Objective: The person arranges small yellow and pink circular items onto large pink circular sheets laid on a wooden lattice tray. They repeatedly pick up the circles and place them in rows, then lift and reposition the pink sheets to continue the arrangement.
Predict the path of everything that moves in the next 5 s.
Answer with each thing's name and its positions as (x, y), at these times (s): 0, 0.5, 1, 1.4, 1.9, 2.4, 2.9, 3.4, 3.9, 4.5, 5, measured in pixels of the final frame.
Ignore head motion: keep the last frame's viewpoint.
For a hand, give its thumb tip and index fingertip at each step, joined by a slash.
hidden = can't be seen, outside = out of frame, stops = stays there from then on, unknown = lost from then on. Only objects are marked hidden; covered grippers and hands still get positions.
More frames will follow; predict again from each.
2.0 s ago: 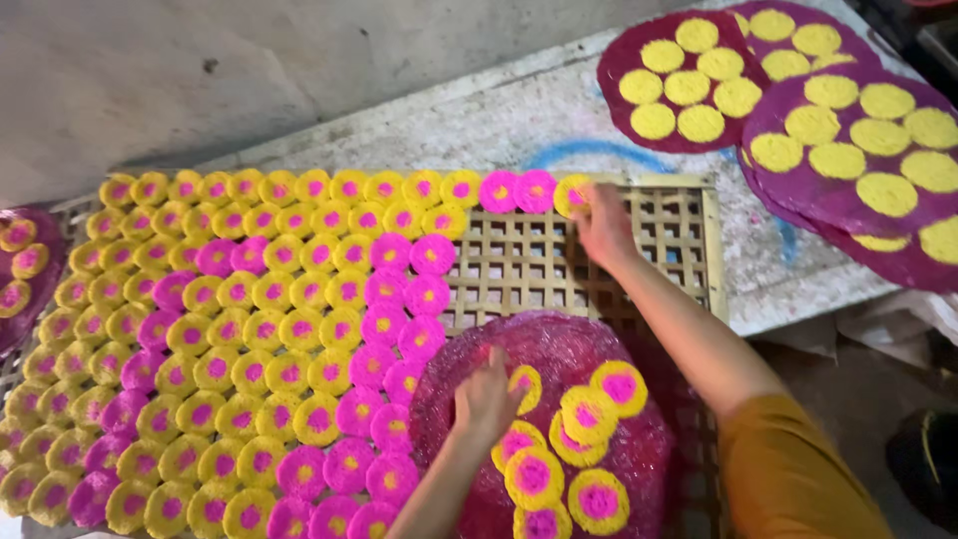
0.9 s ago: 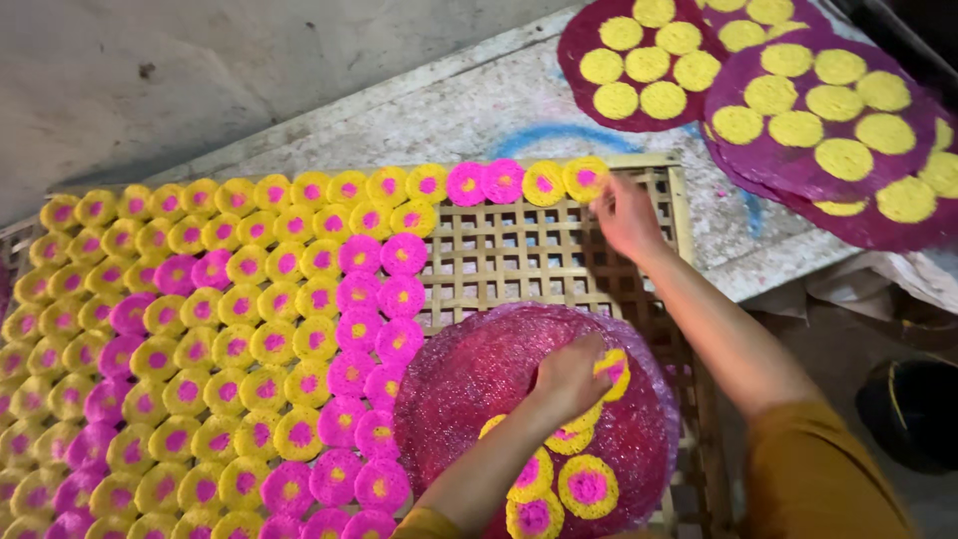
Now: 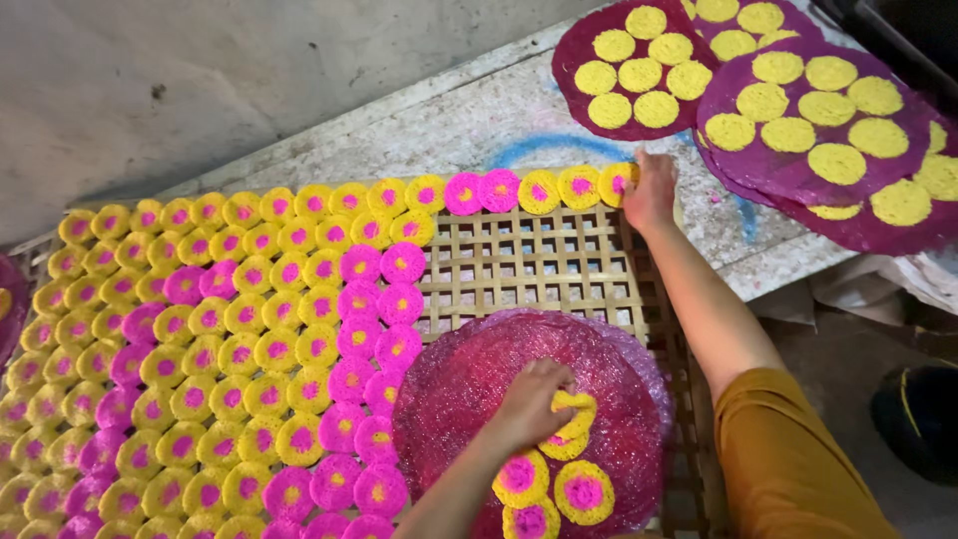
yellow disc with pink center: (573, 410) (611, 255) (654, 175) (640, 172) stops
yellow disc with pink center: (563, 439) (563, 439) (561, 430) (541, 393) (450, 245) (432, 221) stops
yellow disc with pink center: (504, 446) (504, 446) (504, 446) (504, 446) (504, 446) (504, 446) (497, 431) (490, 240) (469, 222) stops
yellow disc with pink center: (519, 476) (519, 476) (519, 476) (519, 476) (519, 476) (519, 476) (519, 476) (519, 476) (519, 476) (519, 476) (491, 322)
yellow disc with pink center: (530, 520) (530, 520) (530, 520) (530, 520) (530, 520) (530, 520) (530, 520) (530, 520) (515, 507) (530, 227) (506, 211)
left hand: (576, 413)/(567, 388) (611, 335)/(597, 300) (556, 445)/(545, 401) (539, 387)/(530, 379) (440, 247)/(433, 237) (425, 241)/(416, 226) (507, 440)/(492, 424) (523, 476)/(510, 428) (515, 502)/(510, 479) (488, 255)/(482, 224) (487, 303)/(467, 290)
right hand: (627, 180)/(635, 153) (621, 249)/(612, 236) (663, 202)/(653, 170) (596, 260)/(587, 263) (471, 240)/(463, 229) (452, 220)/(449, 196) (523, 423)/(518, 442) (499, 236)/(495, 232) (478, 217)/(484, 192) (534, 226)/(536, 208) (517, 229)/(526, 213)

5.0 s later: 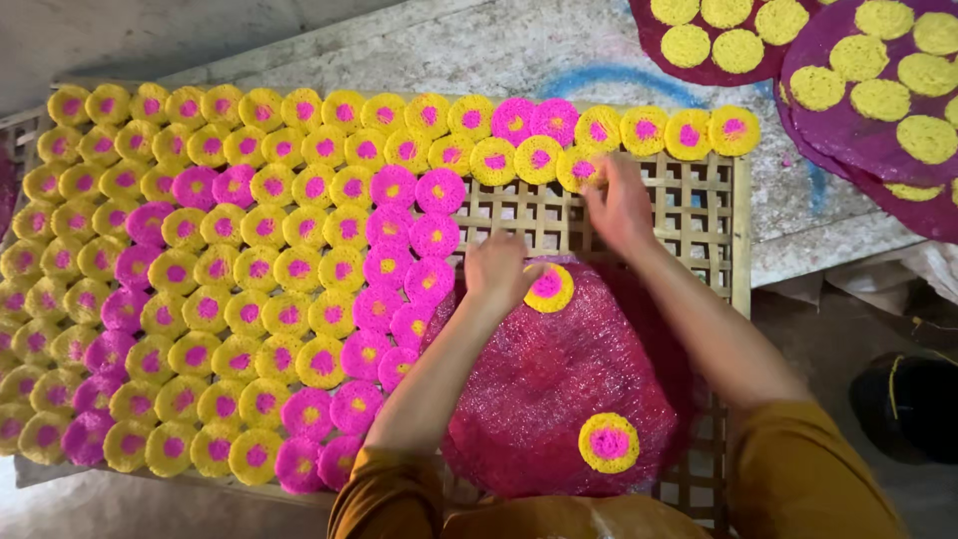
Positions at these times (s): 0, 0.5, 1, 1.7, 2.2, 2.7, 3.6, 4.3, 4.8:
yellow disc with pink center: (548, 286) (616, 234) (626, 192) (622, 175) stops
yellow disc with pink center: (608, 443) (608, 443) (608, 443) (643, 432) (659, 186) (670, 175) stops
dark red round mesh sheet: (557, 379) (557, 379) (557, 379) (557, 379) (556, 388) (351, 313) (269, 308) stops
pink disc with yellow center: hidden hidden hidden hidden hidden (587, 303) (718, 186) (711, 175) (711, 175)
pink disc with yellow center: hidden hidden hidden hidden hidden (529, 302) (534, 311) (542, 263) (487, 214)
left hand: (544, 265)/(522, 249) (594, 226)/(586, 209) (615, 200)/(605, 181) (650, 449)/(648, 414) (495, 334)/(466, 290) (227, 327)/(239, 321) (528, 325)/(509, 291) (539, 262)/(524, 247) (470, 209)/(465, 200)
right hand: (586, 190)/(597, 173) (626, 238)/(615, 222) (636, 193)/(650, 167) (662, 415)/(627, 423) (667, 180)/(669, 160) (665, 200)/(676, 179) (736, 183)/(741, 169) (558, 256)/(548, 253) (500, 211)/(508, 192)

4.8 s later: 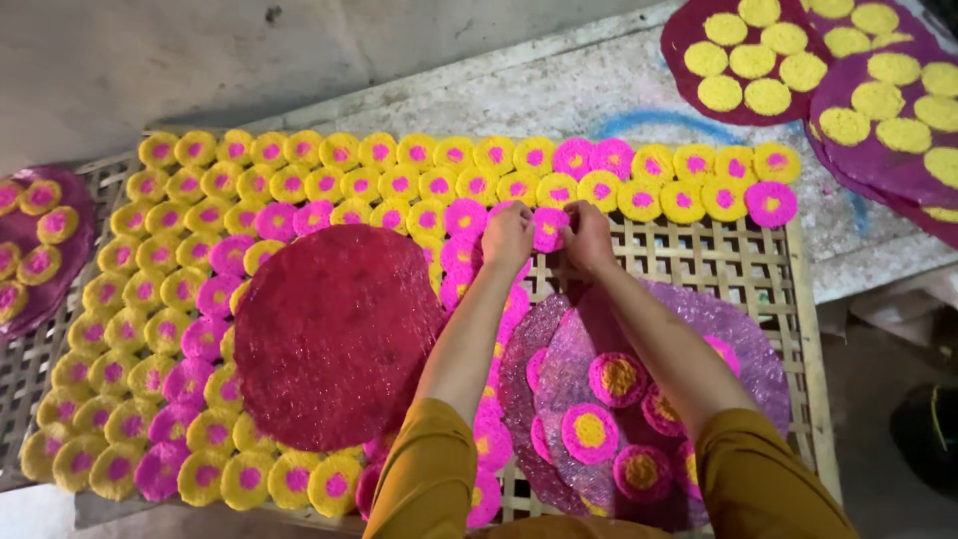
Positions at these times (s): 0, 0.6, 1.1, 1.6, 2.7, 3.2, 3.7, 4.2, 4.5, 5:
pink disc with yellow center: (617, 377) (593, 365) (583, 223) (582, 215) stops
pink disc with yellow center: (590, 433) (576, 422) (591, 438) (579, 240) (621, 220) stops
pink disc with yellow center: (718, 356) (718, 356) (718, 356) hidden (712, 329) (684, 241) (663, 225) stops
pink disc with yellow center: (725, 410) (725, 410) (725, 410) (725, 410) (725, 410) (725, 410) (725, 410) (747, 385) (737, 248) (700, 226)
pink disc with yellow center: (666, 409) (666, 409) (666, 409) (666, 409) (666, 409) (666, 409) (666, 409) (663, 396) (683, 361) (675, 255)
left hand: (533, 224)/(527, 216) (564, 436)/(566, 397) (588, 443)/(591, 430) (592, 240)/(576, 222) (664, 324)/(674, 305) (669, 239)/(659, 231) (681, 314)/(680, 292) (659, 394)/(663, 375) (672, 358)/(671, 352) (682, 269)/(680, 261)
right hand: (560, 227)/(568, 208) (610, 389)/(589, 365) (586, 220)/(592, 206) (626, 208)/(596, 231) (706, 356)/(709, 336) (701, 240)/(704, 228) (700, 311)/(710, 293) (759, 388)/(753, 382) (748, 250)/(744, 235) (705, 241)/(707, 239)

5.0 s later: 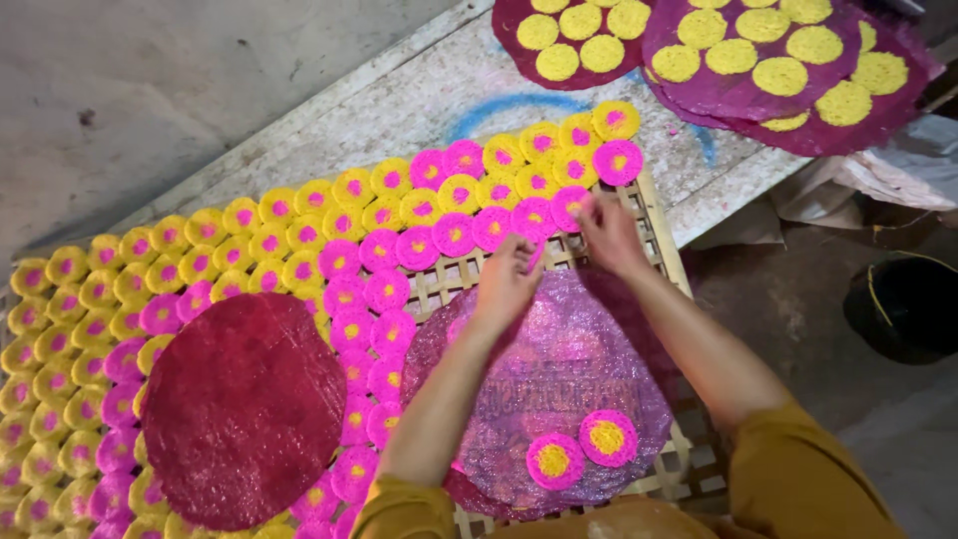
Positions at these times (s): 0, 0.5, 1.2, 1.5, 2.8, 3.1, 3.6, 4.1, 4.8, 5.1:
purple round mesh sheet: (551, 389) (561, 389) (560, 374) (496, 408) (453, 454) (453, 454) (457, 450) (282, 441) (181, 439) (181, 439)
crimson round mesh sheet: (419, 367) (419, 367) (454, 343) outside (457, 446) stops
pink disc with yellow center: (533, 256) (622, 198) stops
pink disc with yellow center: (606, 437) (606, 437) (606, 437) (606, 437) (443, 286) (434, 291) (439, 278) stops
pink disc with yellow center: (554, 461) (554, 461) (554, 461) (554, 461) (425, 452) (398, 351) (480, 269) stops
yellow disc with pink center: hidden hidden hidden hidden hidden hidden hidden (471, 387) (469, 383) (497, 326)
left hand: (544, 267)/(542, 258) (499, 333)/(480, 309) (459, 369)/(436, 349) (414, 447)/(386, 410) (411, 456)/(413, 445) (405, 363)/(397, 351) (384, 421)/(344, 391) (149, 485)/(153, 476) (421, 388)/(399, 369) (427, 375)/(405, 355)
right hand: (579, 222)/(584, 218) (632, 198)/(633, 181) (641, 399)/(661, 365) (602, 422)/(608, 396) (440, 283)/(444, 261) (432, 300)/(433, 303) (486, 270)/(485, 262) (493, 291)/(496, 275) (478, 410)/(468, 393) (510, 311)/(506, 309)

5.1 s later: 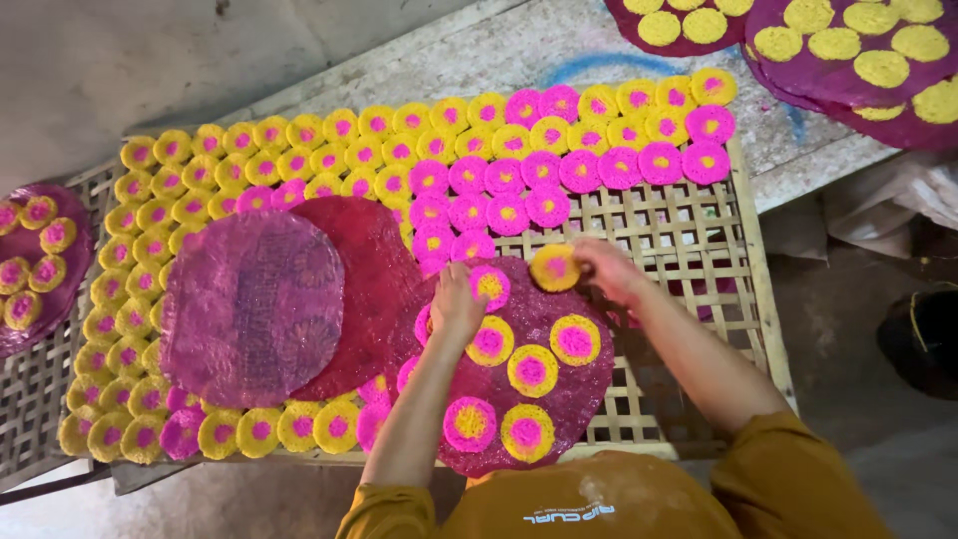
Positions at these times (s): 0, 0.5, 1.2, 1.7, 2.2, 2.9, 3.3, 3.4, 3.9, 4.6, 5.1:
crimson round mesh sheet: (512, 364) (512, 364) (512, 364) (512, 364) (512, 364) (512, 364) (512, 364) (512, 364) (512, 364) (512, 364) (464, 364)
yellow disc with pink center: (555, 268) (592, 214) (573, 207) stops
pink disc with yellow center: (488, 286) (524, 267) (621, 218) (615, 209) stops
yellow disc with pink center: (575, 340) (575, 340) (575, 340) (575, 340) (581, 340) (659, 194) (653, 199) stops
pink disc with yellow center: (425, 325) (425, 325) (425, 325) (425, 325) (425, 325) (443, 322) (527, 289) (576, 279) (699, 198) (676, 206) (676, 206)
yellow disc with pink center: (488, 340) (488, 340) (488, 340) (488, 340) (488, 340) (488, 340) (488, 340) (488, 340) (488, 340) (535, 278) (494, 248)
pink disc with yellow center: (410, 374) (410, 374) (410, 374) (410, 374) (410, 374) (410, 374) (410, 374) (410, 374) (410, 374) (376, 394) (70, 533)
left hand: (485, 298)/(467, 277) (528, 267)/(522, 255) (600, 217)/(597, 203) (548, 296)/(542, 278) (591, 339)/(575, 317) (439, 329)/(417, 322) (535, 287)/(522, 288) (584, 292)/(567, 281) (475, 338)/(455, 307) (430, 347)/(402, 326) (364, 368)/(359, 363)
right hand: (573, 254)/(567, 254) (599, 208)/(608, 190) (625, 216)/(628, 202) (623, 205)/(627, 191) (596, 307)/(604, 319) (664, 191)/(673, 177) (603, 252)/(581, 259) (598, 263)/(577, 259) (701, 201)/(713, 183) (545, 276)/(544, 259) (507, 250)/(508, 229)

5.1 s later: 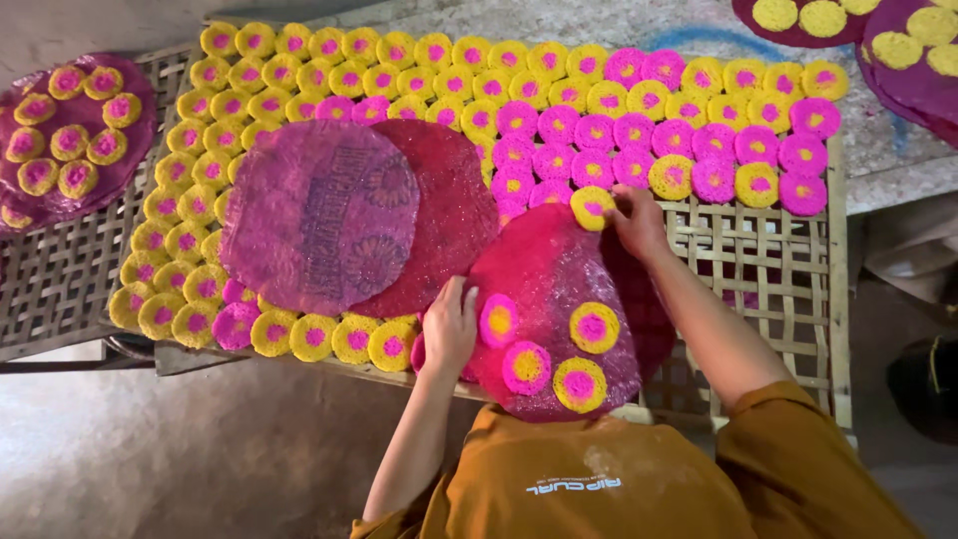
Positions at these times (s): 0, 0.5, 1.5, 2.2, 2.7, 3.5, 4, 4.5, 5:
crimson round mesh sheet: (557, 311) (479, 281) (465, 287) (465, 287) (465, 287) (465, 287) (465, 287) (465, 287) (480, 283)
yellow disc with pink center: (594, 326) (594, 326) (637, 220) (621, 218) stops
pink disc with yellow center: (498, 319) (498, 319) (460, 281) (587, 259) (667, 222) stops
yellow disc with pink center: (579, 385) (579, 385) (579, 385) (579, 385) (470, 357) (697, 229) (714, 221) stops
pink disc with yellow center: (525, 367) (525, 367) (525, 367) (525, 367) (525, 367) (434, 326) (526, 300) (762, 222) (763, 231)
left hand: (470, 292)/(462, 287) (419, 256)/(407, 239) (464, 284)/(441, 252) (584, 281)/(573, 261) (481, 349)/(470, 329) (446, 318)/(430, 280) (547, 302)/(537, 296) (498, 255)/(462, 228) (406, 254)/(374, 243)
right hand: (608, 211)/(615, 190) (599, 205)/(616, 196) (640, 217)/(637, 200) (605, 252)/(588, 249) (669, 220)/(682, 202) (710, 226)/(715, 214) (668, 254)/(649, 259) (775, 224)/(782, 209) (793, 223)/(813, 200)

